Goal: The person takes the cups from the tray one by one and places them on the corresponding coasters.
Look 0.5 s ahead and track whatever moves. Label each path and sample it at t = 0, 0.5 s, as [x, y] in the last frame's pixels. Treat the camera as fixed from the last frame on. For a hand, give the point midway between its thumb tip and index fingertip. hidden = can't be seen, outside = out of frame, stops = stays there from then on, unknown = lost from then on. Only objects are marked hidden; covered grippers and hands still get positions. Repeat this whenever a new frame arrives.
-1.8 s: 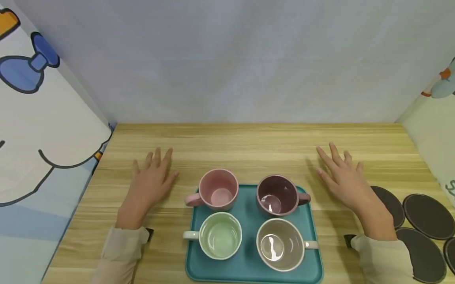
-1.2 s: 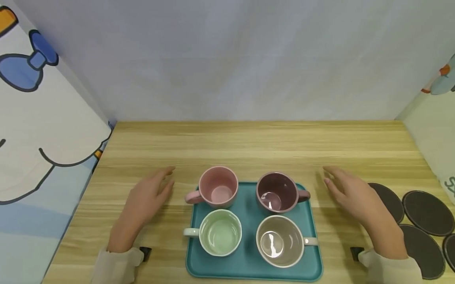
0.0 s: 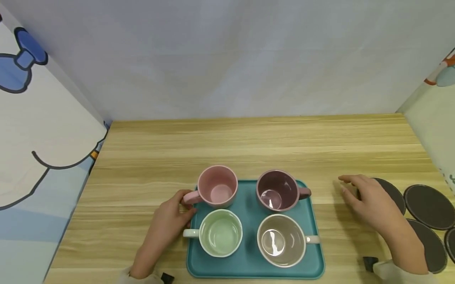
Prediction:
right hand: [329, 181] [353, 179]

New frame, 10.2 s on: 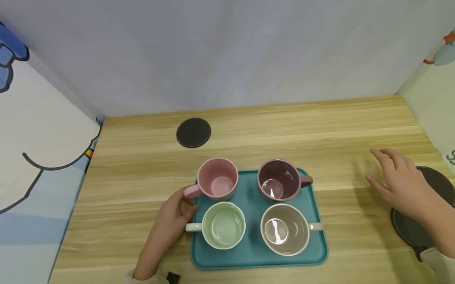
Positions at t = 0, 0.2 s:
right hand: [357, 160] [367, 164]

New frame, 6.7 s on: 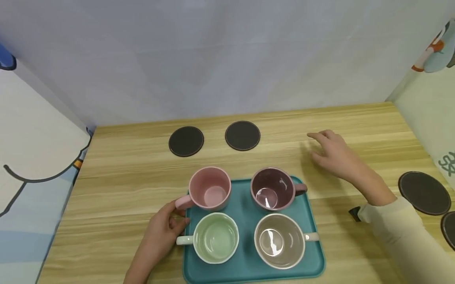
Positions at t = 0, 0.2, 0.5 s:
right hand: [301, 143] [317, 148] [340, 153]

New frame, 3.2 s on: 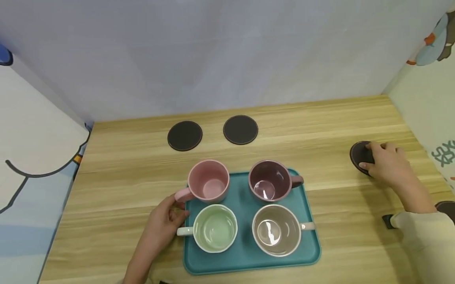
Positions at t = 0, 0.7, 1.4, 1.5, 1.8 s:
round black coaster: [368, 159] [335, 144] [312, 136] [308, 134] [299, 131]
right hand: [355, 153] [321, 142] [300, 135] [297, 134] [288, 130]

